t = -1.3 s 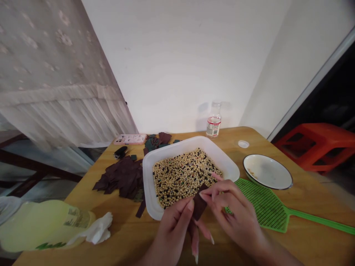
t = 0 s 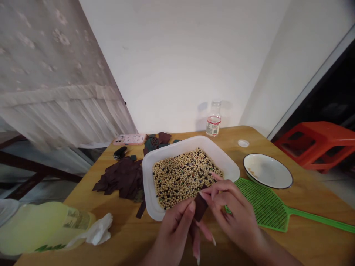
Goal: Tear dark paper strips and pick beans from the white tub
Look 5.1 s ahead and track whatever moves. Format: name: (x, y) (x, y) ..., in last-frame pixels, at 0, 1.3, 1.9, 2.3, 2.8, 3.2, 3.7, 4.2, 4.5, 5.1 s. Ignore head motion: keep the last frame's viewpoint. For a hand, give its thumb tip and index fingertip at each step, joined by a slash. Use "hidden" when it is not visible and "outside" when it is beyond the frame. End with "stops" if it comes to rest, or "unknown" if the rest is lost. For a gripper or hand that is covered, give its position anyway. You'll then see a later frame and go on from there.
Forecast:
dark brown paper strip: (200, 205) (201, 208) (201, 210) (202, 210) (201, 212) (205, 205) (206, 216) (198, 208) (197, 208) (198, 210)
left hand: (198, 204)/(212, 206) (199, 204)/(213, 206) (198, 203)/(212, 203) (200, 205)/(214, 206) (200, 205)/(213, 206) (200, 205)/(211, 206) (201, 209)/(212, 217) (201, 208)/(212, 212) (201, 209)/(208, 220) (202, 210)/(206, 224)
right hand: (210, 197)/(212, 211) (209, 197)/(212, 212) (210, 197)/(209, 208) (209, 199)/(213, 215) (208, 198)/(215, 217) (215, 186)/(231, 205) (211, 192)/(229, 207) (207, 199)/(221, 217) (207, 202)/(217, 221) (208, 204)/(216, 223)

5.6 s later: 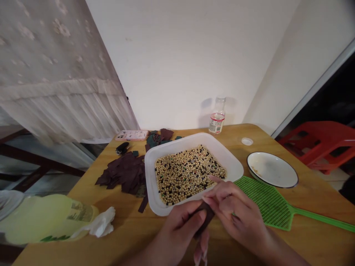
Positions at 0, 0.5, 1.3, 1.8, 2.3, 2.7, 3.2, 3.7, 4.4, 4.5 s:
dark brown paper strip: (205, 216) (205, 213) (205, 211) (205, 210) (204, 208) (203, 208) (204, 208) (202, 205) (203, 207) (198, 204)
left hand: (210, 210)/(215, 226) (211, 208)/(213, 225) (207, 208)/(217, 199) (207, 208)/(217, 201) (205, 207)/(217, 201) (200, 205)/(211, 197) stops
right hand: (211, 202)/(218, 221) (212, 198)/(221, 217) (215, 195)/(226, 218) (212, 197)/(220, 214) (215, 192)/(229, 210) (212, 196)/(224, 214) (213, 197)/(226, 215) stops

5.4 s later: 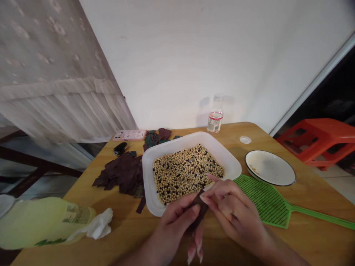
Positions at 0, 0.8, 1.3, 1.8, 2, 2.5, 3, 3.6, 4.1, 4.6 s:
dark brown paper strip: (199, 207) (196, 205) (201, 211) (201, 210) (195, 204) (202, 213) (196, 203) (198, 205) (201, 209) (196, 203)
left hand: (200, 204)/(212, 202) (202, 203)/(207, 213) (202, 204)/(207, 215) (202, 204)/(207, 216) (200, 203)/(205, 214) (202, 205)/(208, 218) (200, 204)/(205, 215) (200, 204)/(206, 214) (203, 207)/(209, 217) (199, 201)/(205, 210)
right hand: (209, 202)/(217, 219) (209, 202)/(217, 220) (210, 200)/(218, 219) (210, 201)/(217, 219) (210, 201)/(218, 220) (210, 200)/(221, 220) (212, 199)/(226, 221) (211, 196)/(230, 217) (211, 196)/(230, 216) (208, 204)/(221, 225)

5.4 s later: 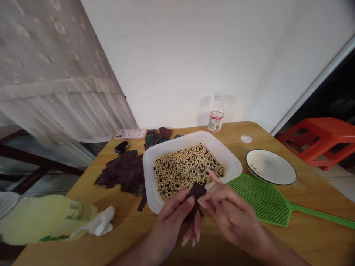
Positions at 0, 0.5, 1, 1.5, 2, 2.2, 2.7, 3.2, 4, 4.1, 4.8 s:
dark brown paper strip: (195, 199) (197, 199) (199, 191) (199, 192) (200, 193) (200, 193) (200, 197) (204, 199) (204, 200) (203, 201) (200, 190)
left hand: (196, 198)/(202, 206) (198, 201)/(205, 204) (201, 200)/(213, 211) (199, 198)/(205, 210) (201, 200)/(208, 216) (202, 202)/(207, 219) (204, 204)/(208, 222) (205, 204)/(209, 224) (208, 206)/(215, 222) (208, 206)/(213, 223) (200, 198)/(204, 213)
right hand: (208, 204)/(218, 224) (211, 198)/(220, 219) (213, 199)/(221, 220) (213, 197)/(219, 216) (213, 198)/(219, 216) (212, 197)/(218, 215) (211, 197)/(216, 214) (215, 190)/(228, 212) (213, 191)/(222, 211) (211, 192)/(221, 212) (212, 199)/(214, 214)

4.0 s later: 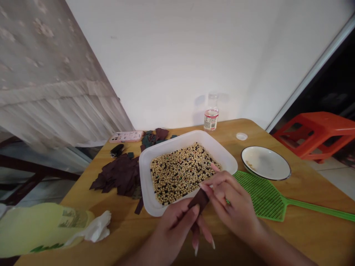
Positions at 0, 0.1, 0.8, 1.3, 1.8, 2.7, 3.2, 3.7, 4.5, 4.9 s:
dark brown paper strip: (199, 201) (198, 202) (195, 192) (193, 191) (190, 190) (195, 204) (198, 205) (202, 203) (196, 204) (196, 199)
left hand: (203, 207)/(211, 223) (202, 207)/(209, 224) (195, 199)/(200, 215) (193, 198)/(199, 212) (191, 197)/(192, 201) (194, 200)/(195, 202) (193, 202)/(198, 202) (196, 202)/(206, 200) (195, 200)/(205, 198) (192, 196)/(201, 191)
right hand: (208, 191)/(217, 211) (206, 193)/(216, 212) (208, 199)/(209, 215) (209, 202)/(210, 214) (221, 167)/(240, 176) (218, 171)/(224, 169) (218, 180)/(221, 172) (221, 188)/(234, 183) (204, 197)/(206, 192) (212, 191)/(208, 178)

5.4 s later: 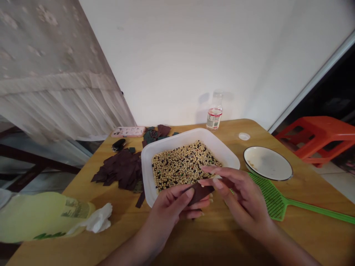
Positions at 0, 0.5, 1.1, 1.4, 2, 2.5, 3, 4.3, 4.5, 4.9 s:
right hand: (215, 187)/(213, 173) (208, 191)/(229, 162) (208, 189)/(222, 160) (207, 192)/(219, 164) (208, 191)/(204, 179) (211, 194)/(201, 197) (207, 195)/(208, 209) (208, 192)/(205, 201) (208, 191)/(207, 203) (209, 191)/(209, 204)

